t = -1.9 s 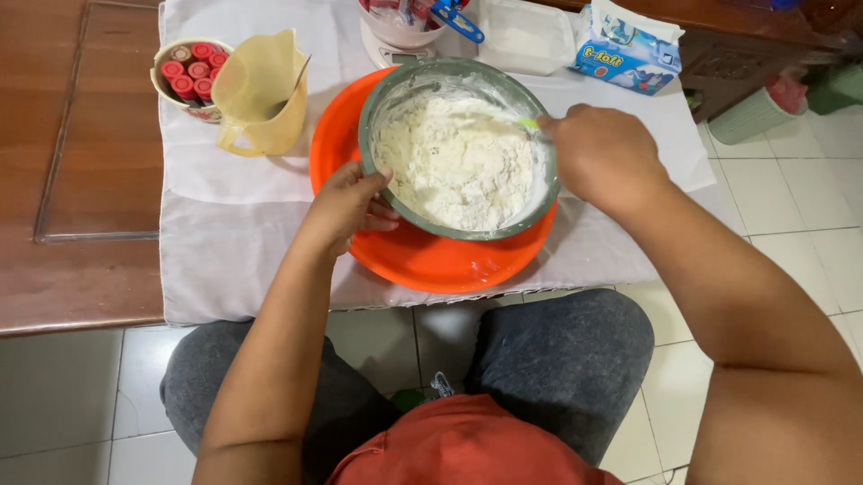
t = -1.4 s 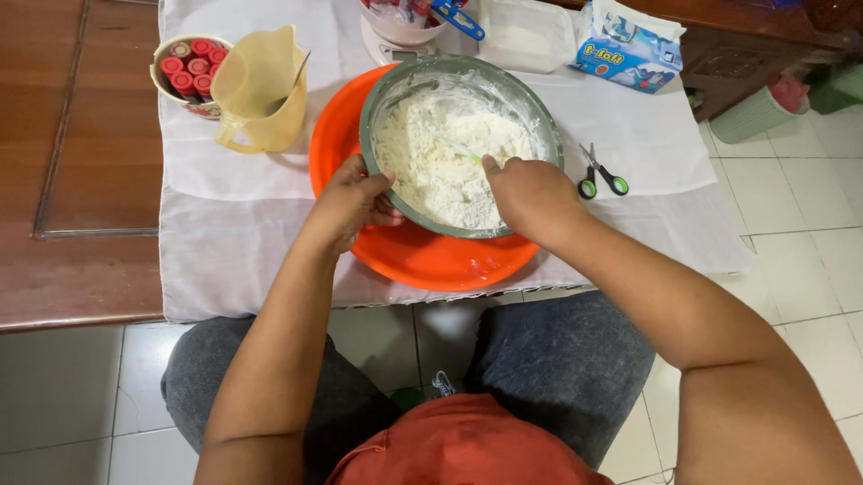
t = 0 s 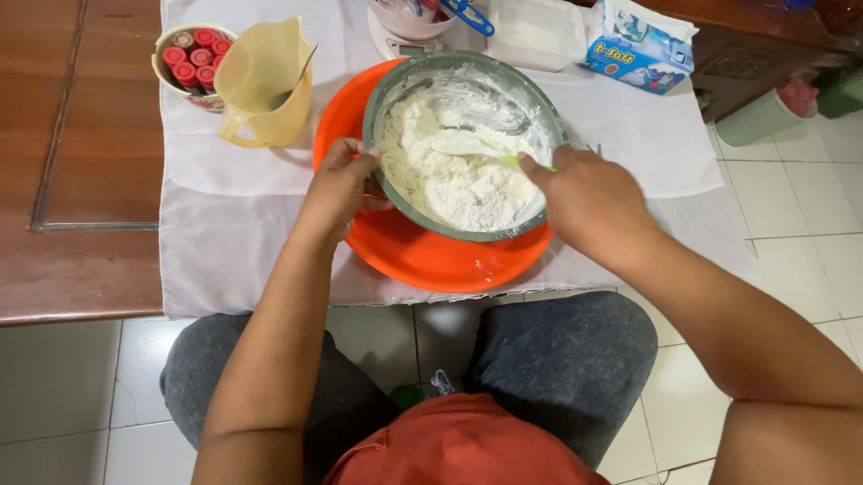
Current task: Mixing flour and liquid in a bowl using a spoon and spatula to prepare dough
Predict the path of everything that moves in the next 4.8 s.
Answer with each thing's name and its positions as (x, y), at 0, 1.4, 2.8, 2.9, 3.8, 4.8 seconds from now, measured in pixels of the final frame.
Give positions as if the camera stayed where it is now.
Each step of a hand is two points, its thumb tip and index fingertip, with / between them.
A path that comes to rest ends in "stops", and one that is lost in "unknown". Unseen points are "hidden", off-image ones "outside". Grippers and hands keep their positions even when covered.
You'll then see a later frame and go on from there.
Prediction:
gray-green mixing bowl with dough: (465, 145) (472, 145) (476, 147) (474, 145) (477, 146) (483, 136)
green-handled spatula: (510, 160) (518, 182) (498, 171) (516, 147) (529, 168) (527, 158)
left hand: (375, 151)/(371, 149) (377, 147)/(376, 148) (389, 160)/(388, 170) (388, 160)/(388, 168) (390, 165)/(371, 131) (413, 166)/(409, 172)
right hand: (558, 178)/(533, 165) (570, 204)/(541, 191) (533, 194)/(517, 179) (558, 161)/(539, 155) (583, 200)/(558, 181) (558, 189)/(541, 169)

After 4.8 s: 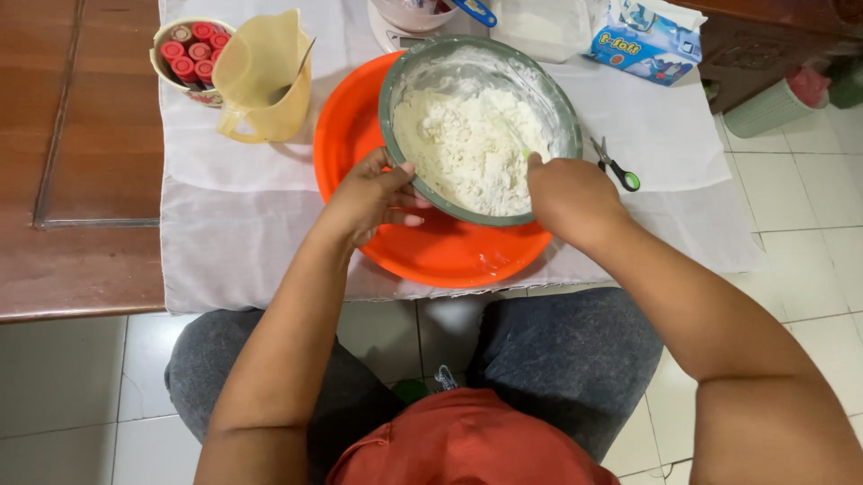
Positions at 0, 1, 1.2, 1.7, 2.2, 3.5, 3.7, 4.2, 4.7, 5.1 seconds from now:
green-handled spatula: (525, 152) (510, 127) (503, 143) (507, 152) (546, 160) (548, 147) (505, 161) (559, 116) (512, 151) (543, 179)
left hand: (410, 161)/(406, 168) (404, 171)/(379, 132) (401, 168)/(373, 128) (414, 186)/(406, 180) (405, 171)/(380, 133) (398, 160)/(399, 167) (402, 164)/(401, 168) (403, 166)/(394, 166) (415, 177)/(407, 173) (386, 155)/(383, 157)
right hand: (555, 182)/(539, 163) (539, 141)/(534, 139) (541, 165)/(522, 147) (550, 176)/(523, 156) (572, 185)/(566, 190) (587, 172)/(570, 166) (545, 185)/(523, 164) (594, 128)/(597, 145) (545, 172)/(534, 165) (603, 197)/(576, 197)

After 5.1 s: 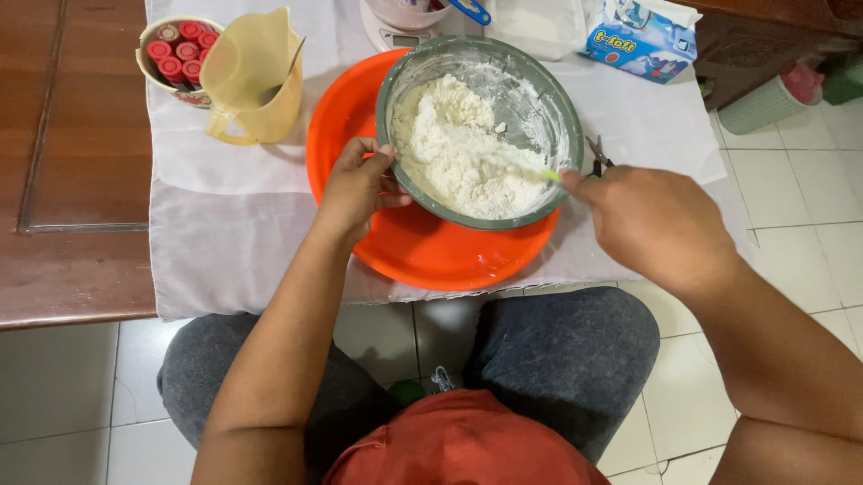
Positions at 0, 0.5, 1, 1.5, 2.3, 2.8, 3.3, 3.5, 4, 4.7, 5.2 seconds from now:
green-handled spatula: (546, 174) (542, 141) (523, 157) (559, 134) (535, 104) (567, 183) (516, 161) (539, 174) (523, 144) (528, 152) (532, 166)
left hand: (387, 148)/(384, 150) (420, 178)/(418, 201) (406, 162)/(397, 169) (394, 154)/(381, 154) (410, 160)/(402, 162) (405, 166)/(391, 165) (411, 170)/(395, 171) (408, 168)/(396, 166) (428, 208)/(423, 204) (414, 174)/(397, 168) (412, 191)/(399, 195)
right hand: (607, 192)/(580, 192) (599, 161)/(558, 145) (554, 182)/(545, 176) (588, 165)/(595, 172) (564, 116)/(568, 116) (596, 207)/(600, 225) (551, 184)/(541, 174) (595, 198)/(568, 189) (564, 157)/(543, 147) (557, 180)/(548, 175) (565, 188)/(552, 182)

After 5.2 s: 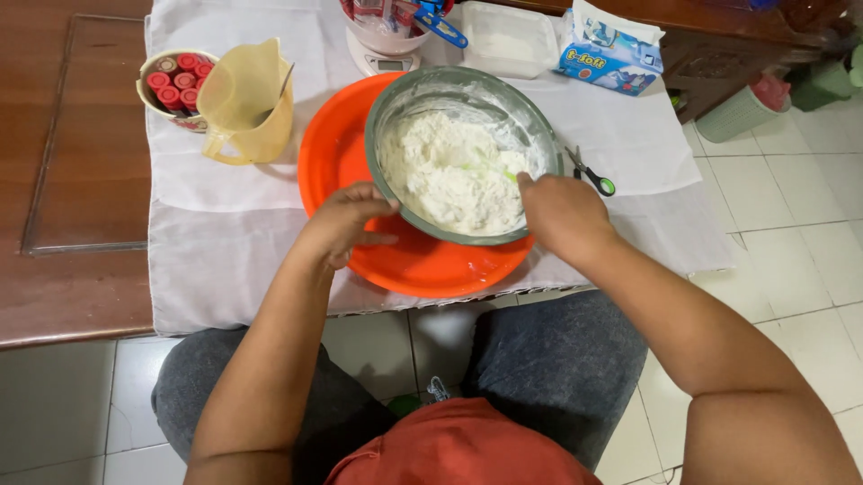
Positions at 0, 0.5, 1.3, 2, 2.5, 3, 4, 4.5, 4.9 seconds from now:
gray-green mixing bowl with dough: (464, 155) (463, 156) (462, 158) (453, 159) (456, 149) (441, 153) (433, 157) (446, 144) (451, 150)
green-handled spatula: (511, 176) (545, 150) (526, 183) (544, 157) (484, 168) (516, 144) (533, 117) stops
orange plastic basin: (421, 186) (421, 186) (421, 186) (421, 186) (421, 186) (421, 186) (425, 177) (436, 164) (437, 160)
left hand: (396, 205)/(384, 210) (386, 178)/(371, 178) (370, 160)/(369, 168) (373, 177)/(364, 176) (407, 201)/(400, 190) (364, 190)/(364, 187) (327, 150)/(321, 164) (348, 141)/(345, 148) (366, 175)/(355, 188)
right hand: (543, 196)/(532, 190) (566, 181)/(575, 188) (580, 205)/(558, 198) (571, 178)/(569, 188) (513, 194)/(503, 177) (551, 156)/(535, 152) (546, 173)/(538, 165) (541, 157)/(540, 155) (541, 153)/(537, 155)

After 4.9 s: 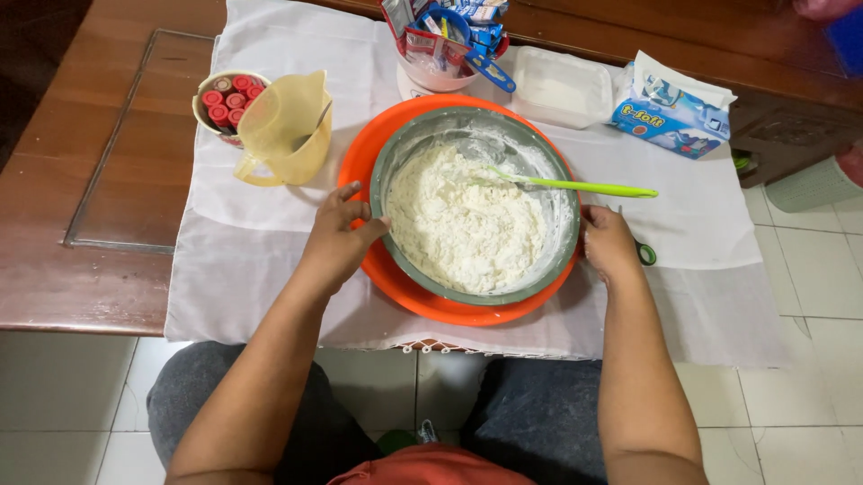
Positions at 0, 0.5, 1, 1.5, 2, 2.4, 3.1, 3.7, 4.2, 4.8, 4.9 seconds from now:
green-handled spatula: (558, 185) (558, 185) (558, 185) (558, 185) (558, 185) (558, 185) (535, 190) (487, 196) (519, 256) (538, 219) (529, 220)
yellow plastic pitcher with spoon: (287, 129) (287, 129) (287, 129) (309, 77) (336, 25) (336, 23) (324, 35) stops
left hand: (385, 221)/(373, 231) (385, 218)/(377, 230) (249, 145)/(235, 155) (280, 84)/(289, 101) (310, 27)/(321, 41) (308, 40)/(321, 58) (351, 184)/(357, 182) (359, 192)/(362, 166) (363, 193)/(367, 194) (366, 203)/(365, 209) (367, 202)/(366, 211)
right hand: (571, 213)/(567, 214) (571, 218)/(569, 219) (585, 218)/(583, 209) (595, 210)/(595, 205) (600, 208)/(597, 195) (622, 203)/(620, 187) (563, 200)/(567, 195) (523, 209)/(507, 200) (564, 286)/(539, 262) (560, 241)/(553, 228) (549, 241)/(546, 235)

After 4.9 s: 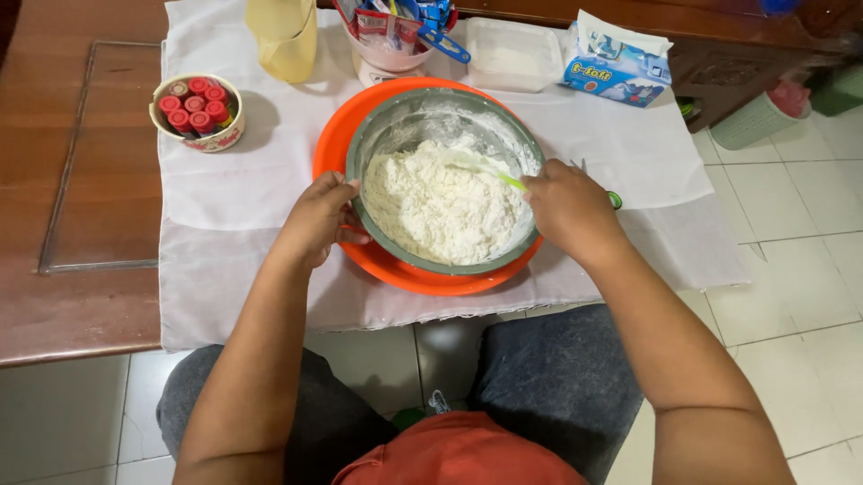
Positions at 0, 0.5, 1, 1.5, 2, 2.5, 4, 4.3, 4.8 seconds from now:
gray-green mixing bowl with dough: (446, 181) (447, 177) (450, 179) (451, 180) (454, 178) (450, 175) (424, 119) (393, 141) (404, 154)
green-handled spatula: (511, 181) (527, 189) (527, 189) (527, 189) (527, 189) (527, 189) (509, 113) (467, 130) (473, 147)
orange plastic basin: (430, 187) (430, 187) (430, 187) (430, 187) (430, 187) (430, 187) (570, 196) (616, 195) (614, 182)
black and green scissors: (597, 187) (592, 184) (596, 185) (569, 79) outside (495, 22) (549, 56) stops
left hand: (355, 183)/(355, 192) (358, 179)/(357, 190) (360, 181)/(360, 188) (359, 180)/(360, 186) (361, 174)/(359, 187) (359, 173)/(363, 180) (318, 180)/(307, 147) (287, 206)/(289, 180) (314, 204)/(316, 183)
right hand: (535, 195)/(530, 190) (581, 202)/(609, 185) (583, 206)/(606, 192) (573, 116)/(579, 100) (511, 24)/(520, 4) (524, 55)/(519, 34) (668, 177)/(672, 177) (720, 203)/(718, 208) (708, 203)/(706, 201)

